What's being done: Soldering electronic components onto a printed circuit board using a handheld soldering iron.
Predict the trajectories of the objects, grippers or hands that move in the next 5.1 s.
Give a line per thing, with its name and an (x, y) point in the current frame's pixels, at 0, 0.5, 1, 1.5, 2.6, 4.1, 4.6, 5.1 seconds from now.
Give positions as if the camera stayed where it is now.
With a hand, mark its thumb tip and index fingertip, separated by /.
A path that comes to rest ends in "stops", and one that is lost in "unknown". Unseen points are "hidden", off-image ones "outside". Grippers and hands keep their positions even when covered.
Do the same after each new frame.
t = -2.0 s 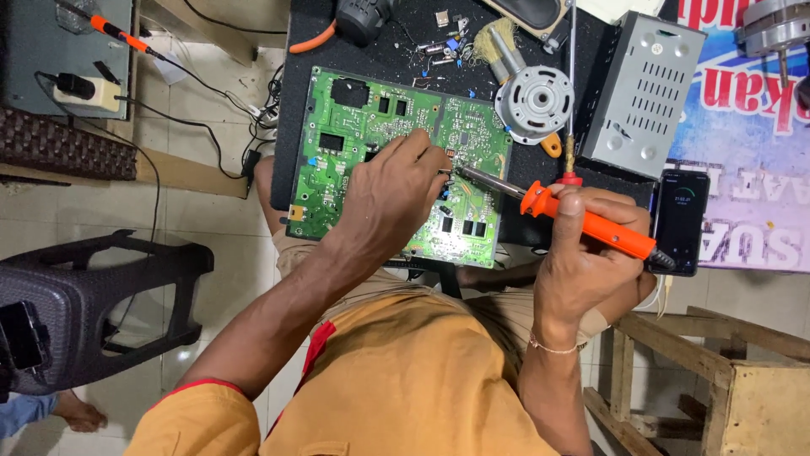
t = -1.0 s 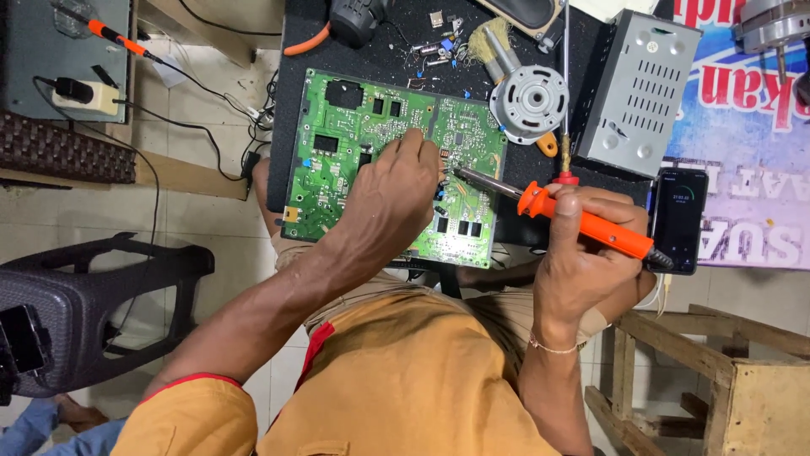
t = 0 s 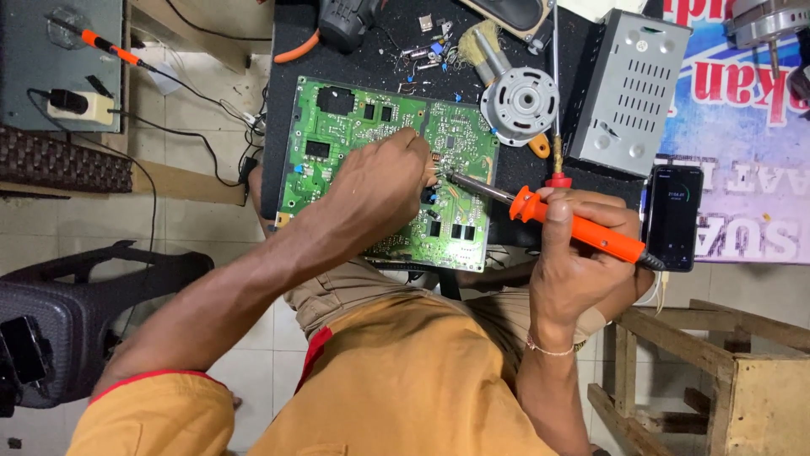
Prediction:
orange-handled soldering iron: (547, 213) (538, 215) (531, 220) (530, 219) (526, 225) (511, 232) (503, 232) (500, 238)
right hand: (555, 198)/(566, 210) (543, 200)/(557, 210) (531, 203)/(549, 211) (529, 207)/(547, 213) (529, 206)/(549, 225) (506, 222)/(530, 232) (497, 222)/(523, 234) (487, 227)/(507, 242)

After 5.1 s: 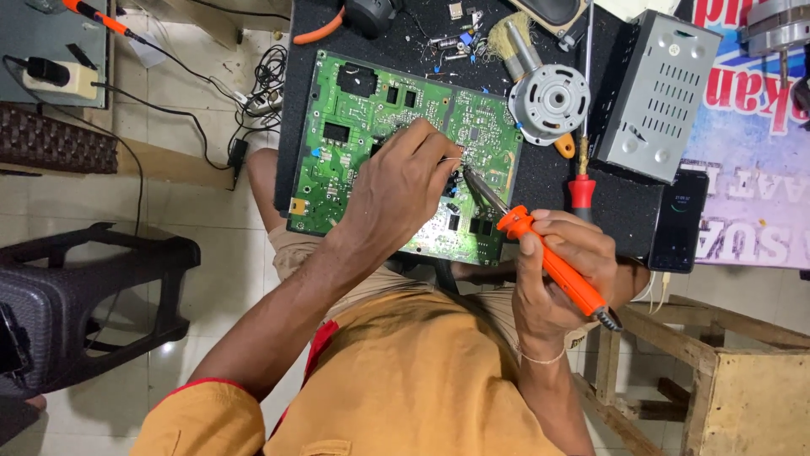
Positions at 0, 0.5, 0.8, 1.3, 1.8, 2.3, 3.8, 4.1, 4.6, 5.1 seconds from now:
orange-handled soldering iron: (533, 241) (533, 239) (519, 243) (541, 239) (575, 193) (572, 175) (575, 160) stops
right hand: (521, 229)/(539, 245) (518, 232)/(542, 244) (503, 235)/(528, 247) (535, 236)/(562, 246) (601, 174)/(608, 188) (597, 145)/(602, 164) (602, 117)/(604, 161) (599, 117)/(606, 158) (602, 118)/(605, 156) (609, 120)/(609, 161)

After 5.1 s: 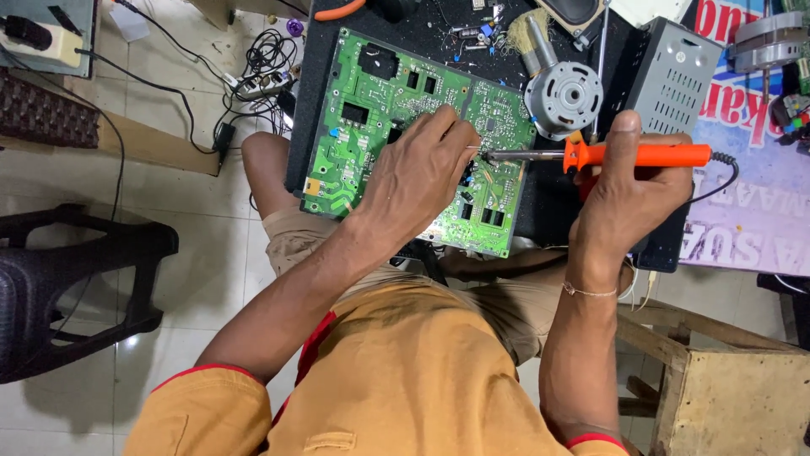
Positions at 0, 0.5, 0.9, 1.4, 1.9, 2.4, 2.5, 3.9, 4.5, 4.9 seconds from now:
orange-handled soldering iron: (597, 155) (596, 153) (597, 156) (595, 154) (594, 153) (594, 154) (595, 155) (592, 170) (590, 163) (589, 160)
right hand: (633, 114)/(628, 154) (632, 112)/(627, 155) (633, 115)/(632, 153) (629, 114)/(630, 152) (628, 111)/(626, 155) (633, 113)/(632, 159) (635, 114)/(632, 158) (602, 143)/(627, 159) (596, 144)/(634, 149) (595, 143)/(636, 145)

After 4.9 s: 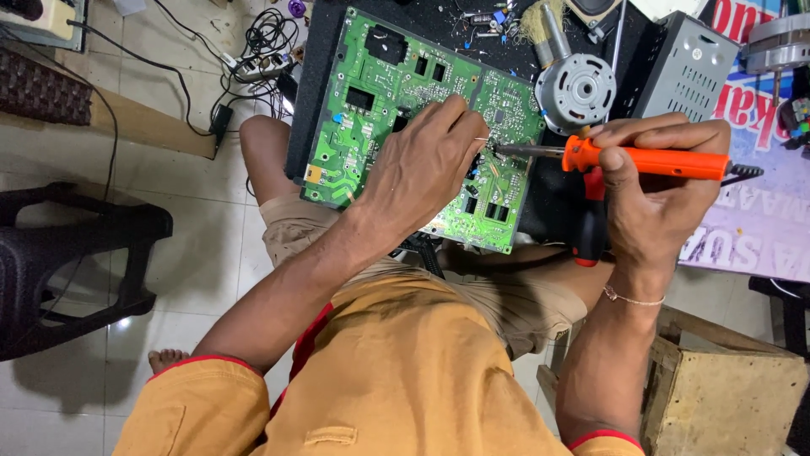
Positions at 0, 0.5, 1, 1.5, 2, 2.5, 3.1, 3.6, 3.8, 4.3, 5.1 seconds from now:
orange-handled soldering iron: (604, 157) (604, 151) (621, 145) (610, 144) (606, 130) (606, 129) (615, 135) (609, 120) (606, 115) (607, 120) (640, 149)
right hand: (611, 140)/(654, 143) (610, 134)/(650, 133) (641, 121)/(670, 126) (621, 124)/(658, 120) (620, 104)/(648, 102) (621, 98)/(641, 105) (633, 104)/(652, 114) (632, 84)/(648, 95) (623, 79)/(637, 90) (624, 82)/(640, 95) (683, 127)/(694, 138)

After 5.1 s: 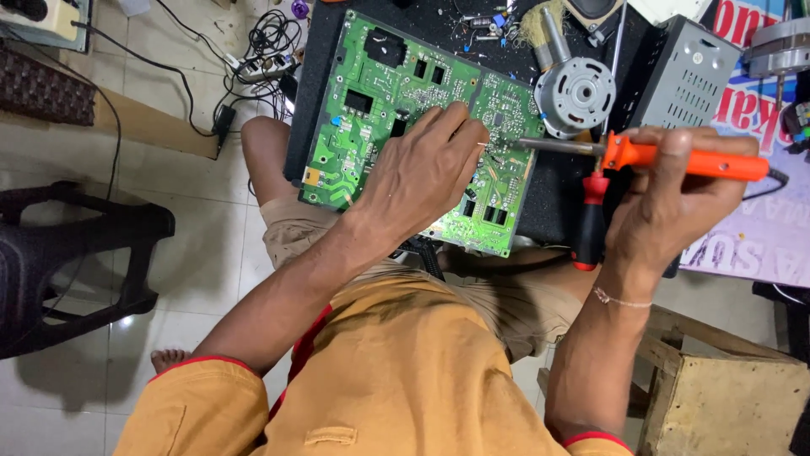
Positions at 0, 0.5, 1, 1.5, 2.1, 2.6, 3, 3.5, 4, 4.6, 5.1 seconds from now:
orange-handled soldering iron: (638, 155) (653, 175) (669, 187) (661, 188) (657, 190) (654, 186) (648, 181) (649, 182) (665, 205) (604, 199) (603, 197)
thin silver wire: (482, 144) (494, 139) (499, 133) (498, 148) (507, 139) hidden hidden hidden hidden (492, 150) (490, 147)
left hand: (481, 141)/(474, 143) (496, 142)/(492, 139) (475, 123)/(497, 120) (489, 148)/(488, 140) (497, 139)/(501, 136) (464, 157)/(459, 137) (448, 162)/(463, 152) (468, 170)/(477, 153) (450, 160)/(488, 134) (469, 152)/(474, 143) (474, 148)/(474, 144)
right hand: (681, 133)/(693, 143) (697, 161)/(702, 173) (718, 175)/(706, 187) (702, 190)/(698, 190) (694, 190)/(694, 193) (691, 183)/(689, 188) (684, 179)/(683, 183) (686, 182)/(687, 185) (717, 204)/(718, 217) (634, 196)/(641, 205) (637, 193)/(645, 204)

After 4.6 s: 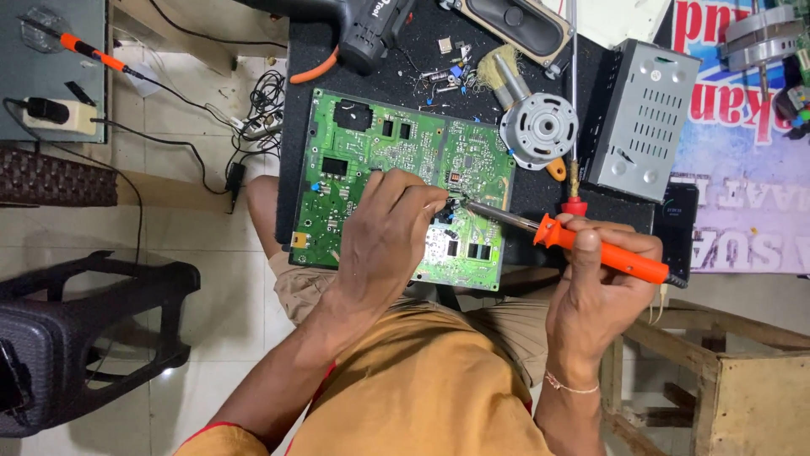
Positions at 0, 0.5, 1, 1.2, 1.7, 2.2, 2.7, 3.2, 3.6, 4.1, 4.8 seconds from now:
left hand: (436, 203)/(438, 195) (438, 199)/(438, 196) (440, 197)/(439, 196) (442, 199)/(439, 194) (440, 198)/(439, 195) (437, 197)/(441, 199) (443, 196)/(444, 197) (449, 200)/(450, 191) (452, 200)/(454, 190) (441, 199)/(447, 181) (434, 202)/(449, 194)
right hand: (589, 233)/(603, 238) (592, 230)/(607, 236) (589, 228)/(605, 235) (588, 230)/(606, 235) (593, 230)/(605, 237) (590, 232)/(604, 236) (588, 227)/(602, 236) (586, 226)/(599, 235) (587, 224)/(597, 235) (583, 228)/(595, 239) (573, 224)/(590, 235)

